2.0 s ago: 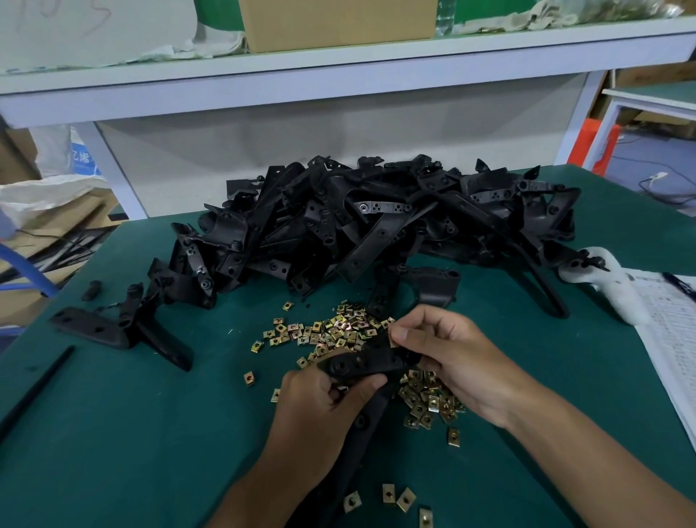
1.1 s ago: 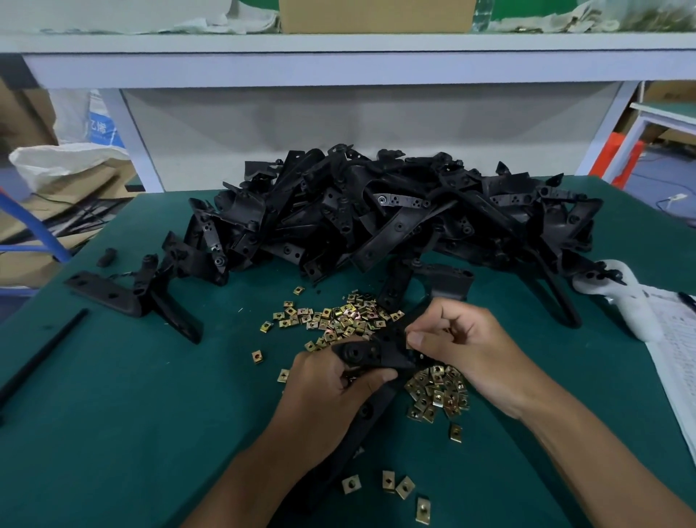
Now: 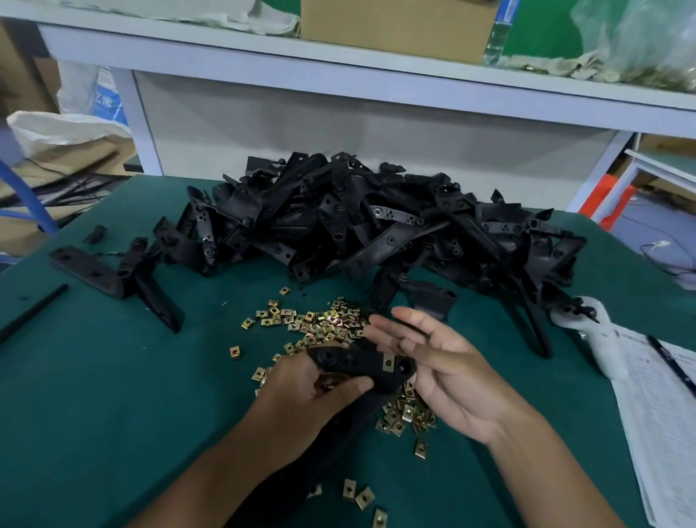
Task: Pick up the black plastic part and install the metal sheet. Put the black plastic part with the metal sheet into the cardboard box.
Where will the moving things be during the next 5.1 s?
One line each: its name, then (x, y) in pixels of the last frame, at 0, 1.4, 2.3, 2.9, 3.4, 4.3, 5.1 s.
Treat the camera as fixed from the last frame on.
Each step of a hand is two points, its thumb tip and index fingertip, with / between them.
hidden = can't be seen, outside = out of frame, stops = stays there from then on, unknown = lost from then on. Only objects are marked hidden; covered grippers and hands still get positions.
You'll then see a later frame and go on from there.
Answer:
black plastic bracket: (350, 414) (354, 431) (353, 436) (350, 436) (349, 440) outside hidden
brass metal clip: (388, 363) (401, 383) (403, 390) (400, 394) (485, 425) outside hidden
brass metal clip: hidden (390, 343) (367, 362) (365, 370) (363, 377) outside hidden
left hand: (373, 378)/(381, 358) (380, 398)/(377, 392) (381, 398)/(375, 392) (382, 400)/(374, 375) (381, 402)/(364, 391) outside unknown
right hand: (400, 346)/(386, 312) (390, 347)/(376, 333) (370, 360)/(366, 359) (370, 360)/(372, 369) (368, 372)/(367, 377) outside unknown

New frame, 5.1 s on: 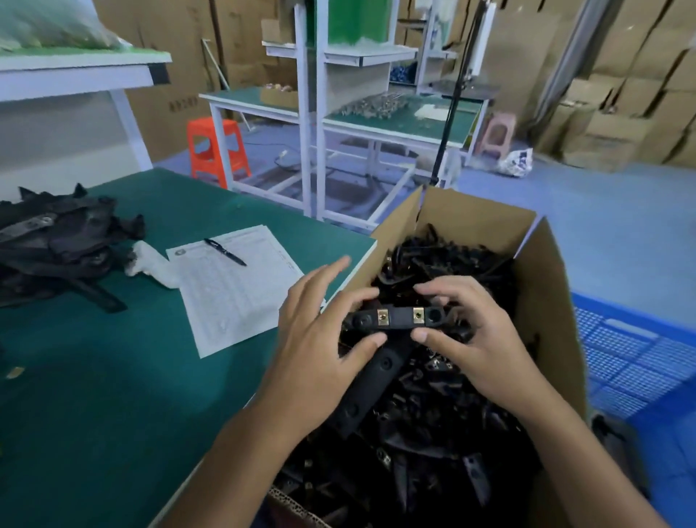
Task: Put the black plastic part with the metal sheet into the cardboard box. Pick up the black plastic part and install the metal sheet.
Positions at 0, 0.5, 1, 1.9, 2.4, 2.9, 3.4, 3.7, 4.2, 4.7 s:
left hand: (387, 333)/(376, 282) (51, 426)/(52, 398) outside outside outside outside outside outside outside outside

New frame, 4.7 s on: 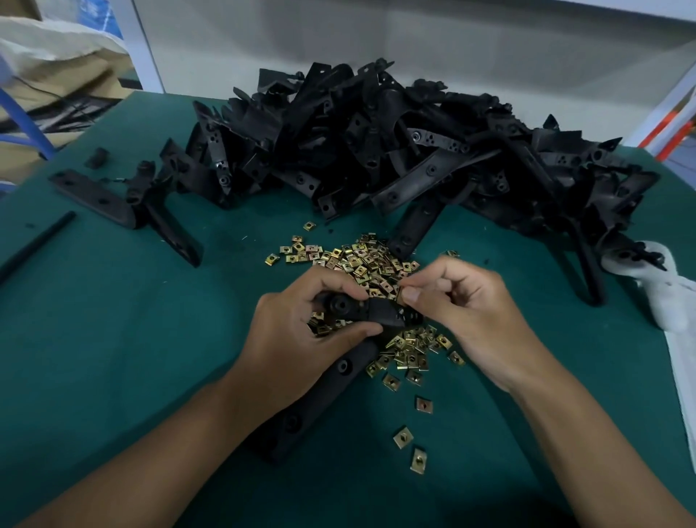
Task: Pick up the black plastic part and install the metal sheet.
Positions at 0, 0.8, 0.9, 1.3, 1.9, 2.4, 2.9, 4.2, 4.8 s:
black plastic bracket: (343, 364) (343, 351) (347, 352) (347, 355) (360, 378) (362, 386) (362, 385) (357, 382) (354, 368)
brass metal clip: (400, 295) (391, 292) (395, 294) (397, 300) (423, 337) (427, 350) (424, 346) (419, 348) (421, 355)
brass metal clip: hidden hidden (428, 308) (423, 297) (417, 281) (389, 310) (383, 313) (383, 320) (373, 311)
left hand: (386, 325)/(365, 291) (371, 305)/(351, 276) (372, 308)/(349, 274) (373, 316)/(349, 277) (395, 343)/(383, 306) (400, 354)/(374, 308) (396, 353)/(367, 309) (387, 352)/(391, 305) (383, 337)/(377, 296)
right hand: (405, 292)/(401, 293) (403, 290)/(388, 288) (425, 293)/(398, 270) (425, 292)/(404, 258) (414, 275)/(401, 268) (394, 309)/(393, 303) (389, 309)/(388, 308) (394, 309)/(386, 314) (398, 320)/(382, 300)

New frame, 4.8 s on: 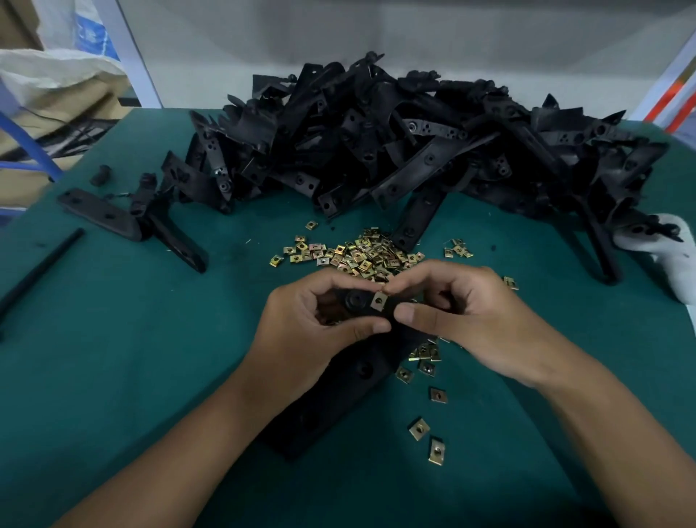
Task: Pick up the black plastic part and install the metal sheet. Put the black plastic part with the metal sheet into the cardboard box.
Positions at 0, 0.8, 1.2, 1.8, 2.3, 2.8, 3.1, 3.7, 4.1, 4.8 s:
black plastic bracket: (364, 363) (364, 382) (359, 388) (364, 321) (383, 317) (654, 397) outside hidden hidden hidden
black plastic bracket: (419, 168) (419, 168) (419, 168) (419, 168) (419, 168) (419, 168) (419, 168) (419, 168) (419, 168) (365, 76)
brass metal clip: (429, 343) (432, 353) (429, 360) (412, 262) (442, 251) outside outside hidden hidden hidden
brass metal clip: (378, 302) (385, 320) (388, 330) (351, 255) (380, 242) (675, 284) outside hidden hidden hidden
left hand: (390, 327)/(382, 287) (403, 352)/(385, 309) (391, 351)/(380, 316) (365, 277)/(344, 254) (389, 266)/(370, 241) (694, 320)/outside outside outside (403, 214)/(392, 195) (355, 128)/(370, 153)
right hand: (403, 309)/(387, 290) (382, 324)/(388, 332) (397, 327)/(389, 328) (392, 285)/(408, 287) (410, 282)/(413, 269) outside outside unknown

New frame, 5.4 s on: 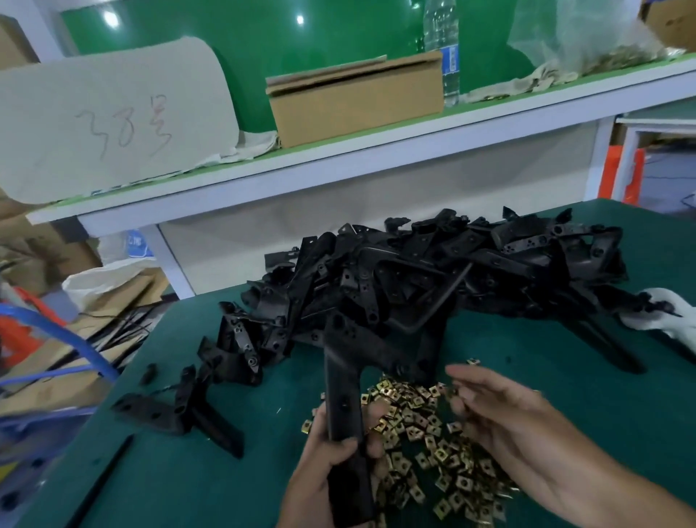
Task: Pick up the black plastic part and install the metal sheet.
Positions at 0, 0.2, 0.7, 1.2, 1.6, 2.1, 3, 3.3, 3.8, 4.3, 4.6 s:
black plastic bracket: (346, 392) (343, 406) (353, 474) (370, 516) (386, 524) outside outside outside outside outside outside
brass metal clip: hidden hidden hidden (442, 439) (441, 424) (447, 450) (440, 446) (439, 445) (429, 450) (445, 472) (458, 484)
left hand: (379, 475)/(361, 391) (373, 459)/(351, 383) (348, 421)/(367, 416) (369, 447)/(365, 432) (404, 459)/(382, 429) (432, 484)/(388, 443) (416, 467)/(378, 435) (416, 470)/(377, 436) (403, 456)/(367, 433) (424, 474)/(381, 440) (435, 483)/(393, 447)
right hand: (464, 400)/(443, 378) (467, 399)/(445, 371) (444, 440)/(432, 430) (440, 444)/(445, 434) (448, 429)/(437, 417) (445, 435)/(450, 443) (449, 444)/(429, 439) (449, 443)/(429, 436) (453, 436)/(421, 434) (464, 433)/(434, 395) (452, 415)/(438, 410)

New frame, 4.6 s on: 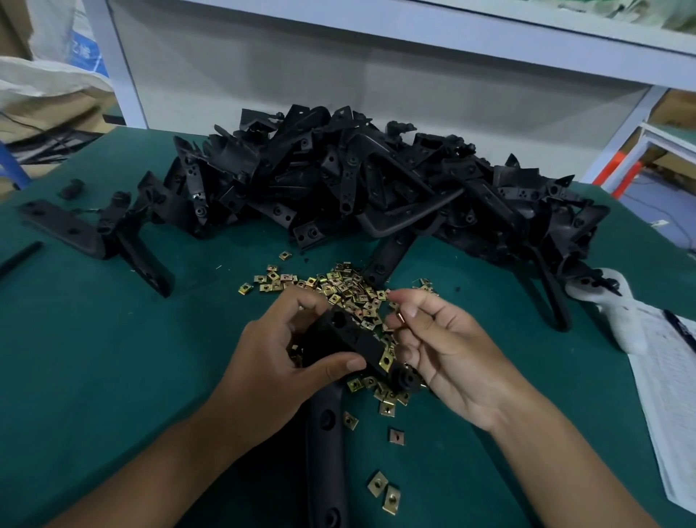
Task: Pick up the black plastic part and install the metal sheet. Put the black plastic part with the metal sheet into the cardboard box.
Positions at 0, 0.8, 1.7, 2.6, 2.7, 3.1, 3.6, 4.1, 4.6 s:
black plastic bracket: (327, 403) (336, 416) (334, 418) (348, 411) (362, 406) (450, 447) outside hidden hidden
brass metal clip: (386, 360) (400, 384) (397, 385) (391, 345) (390, 341) (471, 381) outside hidden hidden
brass metal clip: (400, 316) (376, 330) (377, 334) (358, 340) (350, 328) (400, 369) outside hidden hidden
left hand: (366, 353)/(333, 317) (372, 367)/(355, 335) (372, 367)/(353, 335) (366, 360)/(353, 331) (361, 346)/(358, 311) (392, 390)/(408, 340) outside unknown
right hand: (399, 307)/(387, 300) (374, 339)/(384, 328) (381, 329)/(378, 320) (374, 342)/(367, 319) (359, 356)/(363, 306) (448, 404)/(472, 338) outside unknown

